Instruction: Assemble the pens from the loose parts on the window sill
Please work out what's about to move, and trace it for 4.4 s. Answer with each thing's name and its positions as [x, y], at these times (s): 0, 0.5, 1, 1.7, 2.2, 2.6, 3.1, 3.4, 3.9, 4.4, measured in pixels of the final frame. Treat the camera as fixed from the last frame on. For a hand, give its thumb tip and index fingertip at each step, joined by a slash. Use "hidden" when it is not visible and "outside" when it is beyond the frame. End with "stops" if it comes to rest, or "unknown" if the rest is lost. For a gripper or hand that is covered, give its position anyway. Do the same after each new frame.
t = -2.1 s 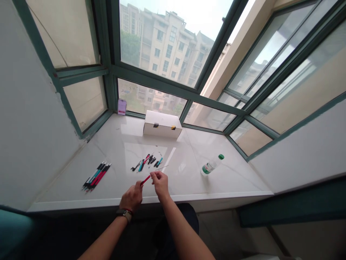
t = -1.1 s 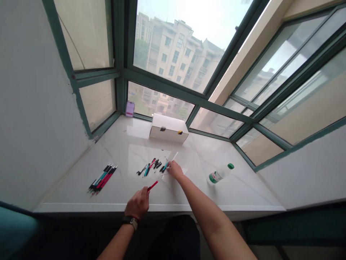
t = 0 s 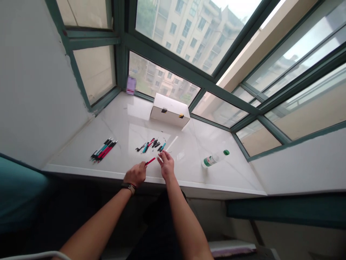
red pen barrel: [150, 162] [150, 161] [150, 161] [149, 160] [146, 163] [143, 167] stops
thin pen refill: [157, 157] [157, 156] hidden hidden hidden hidden [142, 159] stops
left hand: [146, 167]/[146, 165] [146, 166]/[146, 165] [146, 167]/[146, 166] [146, 166]/[145, 165] [146, 167]/[146, 167] [147, 170]/[146, 170] [146, 168]/[141, 171] stops
right hand: [164, 153]/[163, 151] [162, 153]/[162, 151] [158, 156]/[160, 151] [154, 155]/[156, 152] [149, 158]/[150, 156] [142, 162]/[142, 160] [154, 159]/[153, 161] [158, 160]/[157, 162] [150, 147]/[148, 147] [145, 146]/[143, 147]

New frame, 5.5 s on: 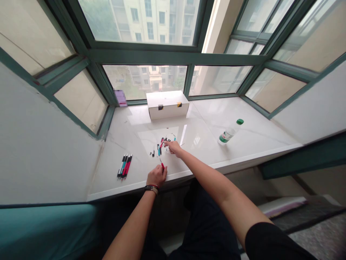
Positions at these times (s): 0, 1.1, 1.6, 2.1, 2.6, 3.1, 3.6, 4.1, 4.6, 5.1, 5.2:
black pen grip section: hidden hidden hidden hidden [164, 150] [162, 147] [157, 153] [157, 155] [159, 160] stops
right hand: [165, 142]/[166, 146] [156, 152]/[162, 147] [157, 151]/[161, 147] [159, 152]/[161, 148] [162, 154]/[165, 150] [160, 148]/[162, 149] [159, 154]/[158, 152] [159, 158]/[158, 156] [160, 162]/[160, 160] stops

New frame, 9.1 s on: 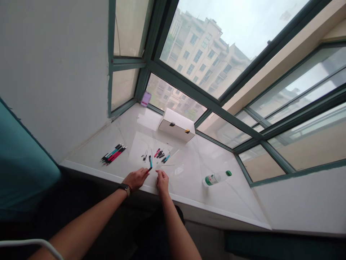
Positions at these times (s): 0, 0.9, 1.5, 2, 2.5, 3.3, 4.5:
black pen grip section: [150, 168] [154, 168] [158, 172] [159, 169] [160, 168] [162, 165] [166, 169]

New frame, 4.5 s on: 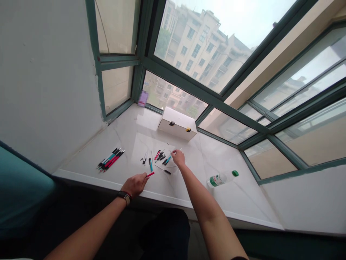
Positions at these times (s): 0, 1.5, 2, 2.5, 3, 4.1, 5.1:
right hand: [173, 153]/[173, 154] [162, 162]/[162, 161] [157, 173]/[157, 172] [158, 165]/[158, 164] [154, 175]/[157, 172] [154, 174]/[155, 173] [163, 163]/[161, 164]

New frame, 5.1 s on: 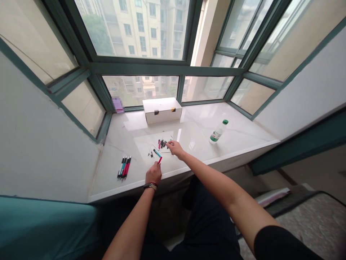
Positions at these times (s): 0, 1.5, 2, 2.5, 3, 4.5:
black pen grip section: hidden hidden hidden [175, 151] [178, 153] [167, 156]
right hand: [166, 145]/[165, 147] [165, 155]/[165, 154] [161, 154]/[161, 153] [176, 152]/[175, 150] [180, 154]/[179, 153] [170, 156]/[169, 156]

